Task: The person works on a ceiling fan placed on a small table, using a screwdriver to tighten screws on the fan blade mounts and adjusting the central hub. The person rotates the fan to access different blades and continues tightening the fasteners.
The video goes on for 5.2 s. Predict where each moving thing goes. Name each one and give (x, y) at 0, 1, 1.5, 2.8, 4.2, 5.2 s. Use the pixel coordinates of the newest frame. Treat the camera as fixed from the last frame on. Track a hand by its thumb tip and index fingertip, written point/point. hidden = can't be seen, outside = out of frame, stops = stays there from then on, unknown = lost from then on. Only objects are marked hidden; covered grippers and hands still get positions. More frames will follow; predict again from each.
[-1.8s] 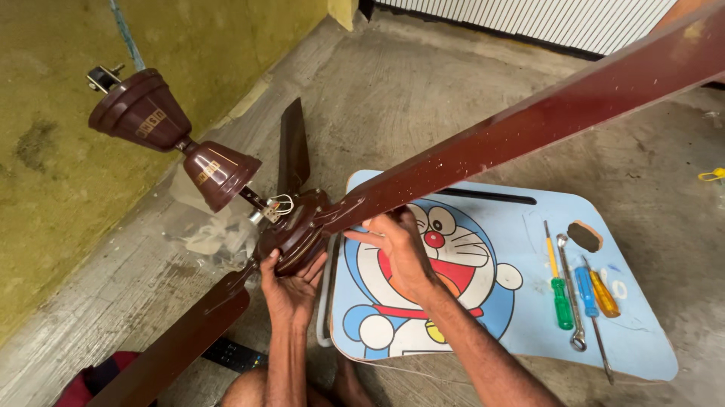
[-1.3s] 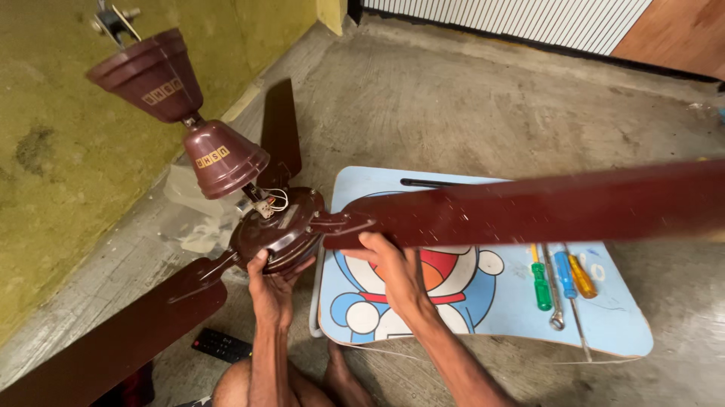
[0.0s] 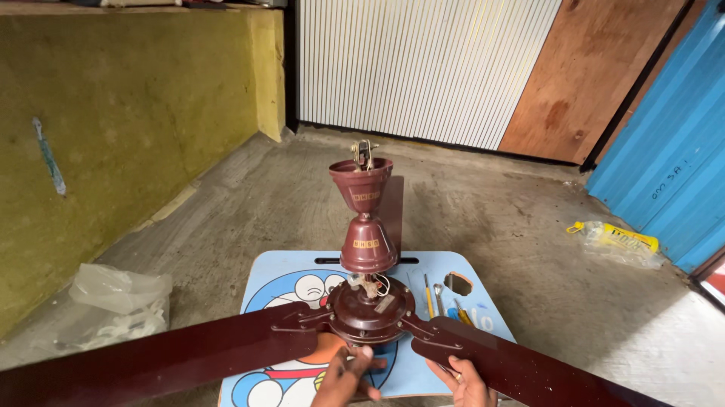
maroon three-blade ceiling fan: (369, 303) (374, 322) (377, 312) (380, 316) (416, 322) (342, 316)
left hand: (365, 350)/(363, 358) outside/(331, 382) (303, 401)/(320, 369) outside/(349, 393) outside/(254, 358) outside
right hand: (455, 359)/(458, 338) (465, 366)/(460, 362) (456, 342)/(441, 336) (457, 352)/(445, 346) (467, 366)/(468, 354) (413, 336)/(412, 331)

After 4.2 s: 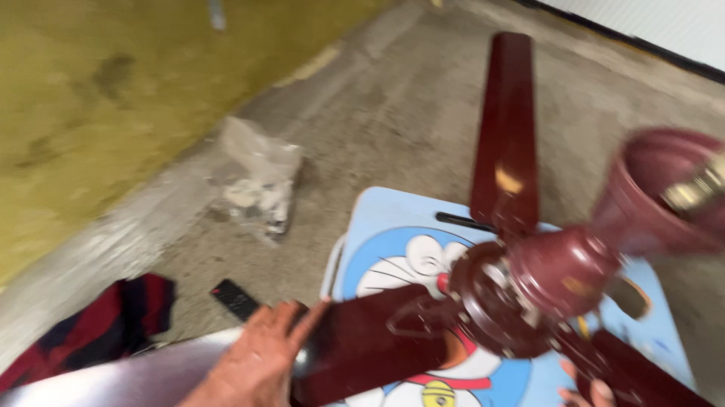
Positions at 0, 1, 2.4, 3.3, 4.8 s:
maroon three-blade ceiling fan: (510, 296) (409, 259) (420, 260) (407, 256) (409, 251)
green-handled screwdriver with yellow shaft: (583, 328) (583, 328) (517, 380) (420, 307) (419, 308)
left hand: (290, 384)/(312, 299) (209, 350)/(231, 320) (401, 310)/(374, 263) (401, 305)/(389, 286) (394, 297)/(382, 286)
right hand: (559, 354)/(558, 336) (496, 304)/(494, 295) (518, 397)/(531, 380) (442, 254)/(441, 240) (454, 207)/(440, 252)

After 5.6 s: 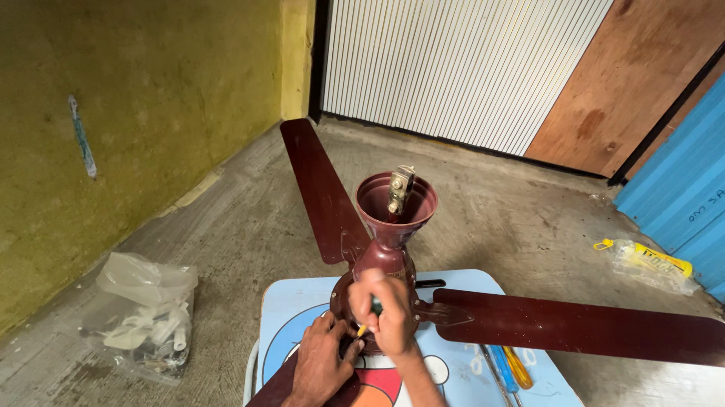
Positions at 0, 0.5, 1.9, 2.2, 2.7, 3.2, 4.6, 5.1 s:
green-handled screwdriver with yellow shaft: (373, 313) (353, 331) (354, 318) (352, 316) (363, 310) (362, 305) (390, 335) (386, 353)
right hand: (377, 271)/(369, 306) (344, 306)/(362, 302) (352, 304)/(359, 293) (353, 309)/(359, 294) (351, 305)/(367, 293) (347, 305)/(362, 290) (377, 336)/(376, 322) (369, 354)/(373, 328)

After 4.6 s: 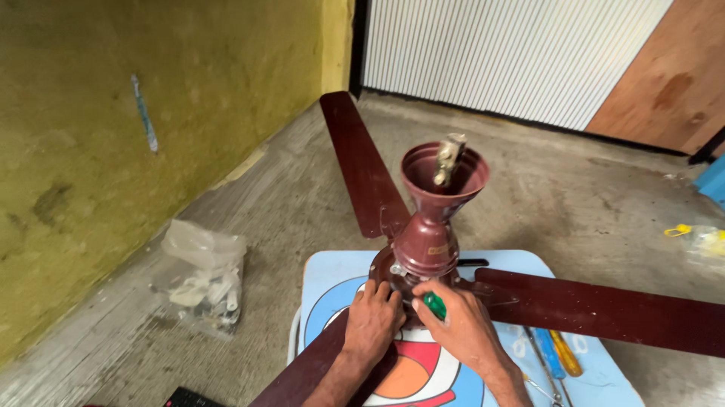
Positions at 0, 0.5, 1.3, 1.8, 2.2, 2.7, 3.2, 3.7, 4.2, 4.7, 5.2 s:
green-handled screwdriver with yellow shaft: (435, 305) (430, 323) (429, 323) (429, 322) (431, 323) (428, 324) (428, 324) (430, 325) (434, 327) (467, 371) (473, 400)
small metal screw: hidden hidden hidden hidden hidden hidden hidden hidden hidden (396, 401) (418, 394)
left hand: (399, 311)/(393, 304) (412, 307)/(395, 302) (398, 310)/(395, 296) (410, 314)/(394, 292) (399, 317)/(401, 308) (394, 317)/(396, 297) (407, 306)/(392, 301) (400, 309)/(394, 299) (394, 297)/(385, 293) (405, 400)/(403, 389) outside/(409, 375)
right hand: (422, 305)/(422, 292) (413, 322)/(417, 298) (412, 324)/(418, 299) (413, 324)/(418, 297) (412, 324)/(418, 298) (411, 326)/(418, 299) (411, 326)/(418, 299) (410, 326)/(416, 298) (413, 326)/(419, 297) (426, 383)/(429, 361) (448, 340)/(438, 327)

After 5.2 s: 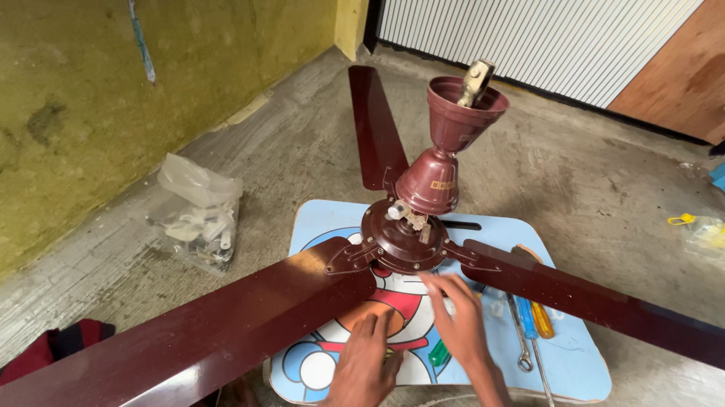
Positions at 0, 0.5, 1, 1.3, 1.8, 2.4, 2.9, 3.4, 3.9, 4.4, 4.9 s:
green-handled screwdriver with yellow shaft: (446, 344) (446, 344) (446, 344) (461, 348) (489, 276) (402, 222) (396, 217) (404, 221) (400, 223) (399, 225) (400, 212)
small metal screw: (397, 330) (419, 323) stops
left hand: (400, 359)/(390, 317) outside/(342, 406) (375, 252)/(380, 243) (366, 286)/(368, 239) (385, 266)/(374, 249) (383, 258)/(380, 252) (385, 260)/(381, 250) (385, 261)/(379, 254) (390, 257)/(381, 253) (379, 261)/(379, 249) (387, 260)/(377, 252)
right hand: (431, 287)/(423, 274) (378, 268)/(384, 265) (426, 322)/(426, 317) (440, 389)/(441, 353) (531, 273)/(521, 263) (398, 195)/(411, 183) (381, 191)/(388, 195) (409, 171)/(406, 191) (408, 168)/(404, 204) (419, 179)/(403, 213) (403, 169)/(400, 176)

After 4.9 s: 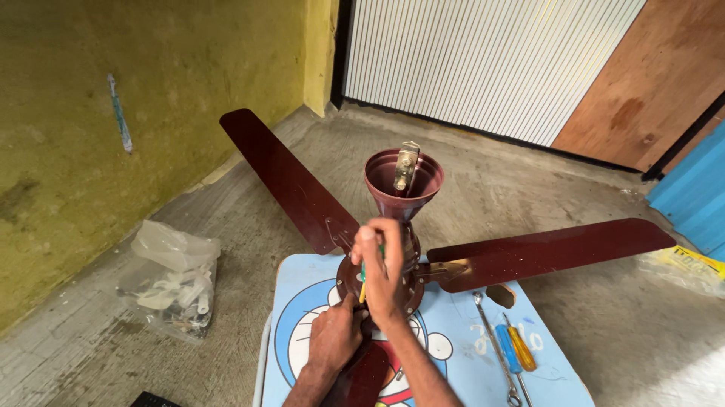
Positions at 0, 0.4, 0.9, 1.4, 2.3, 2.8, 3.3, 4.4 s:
green-handled screwdriver with yellow shaft: (366, 272) (367, 267) (367, 270) (355, 275) (351, 257) (375, 272) stops
right hand: (366, 230)/(364, 236) (353, 254)/(371, 237) (366, 260)/(366, 243) (341, 271)/(341, 252) (338, 233)/(333, 244) (386, 216)/(377, 249) (370, 242)/(387, 225) (365, 247)/(376, 229)

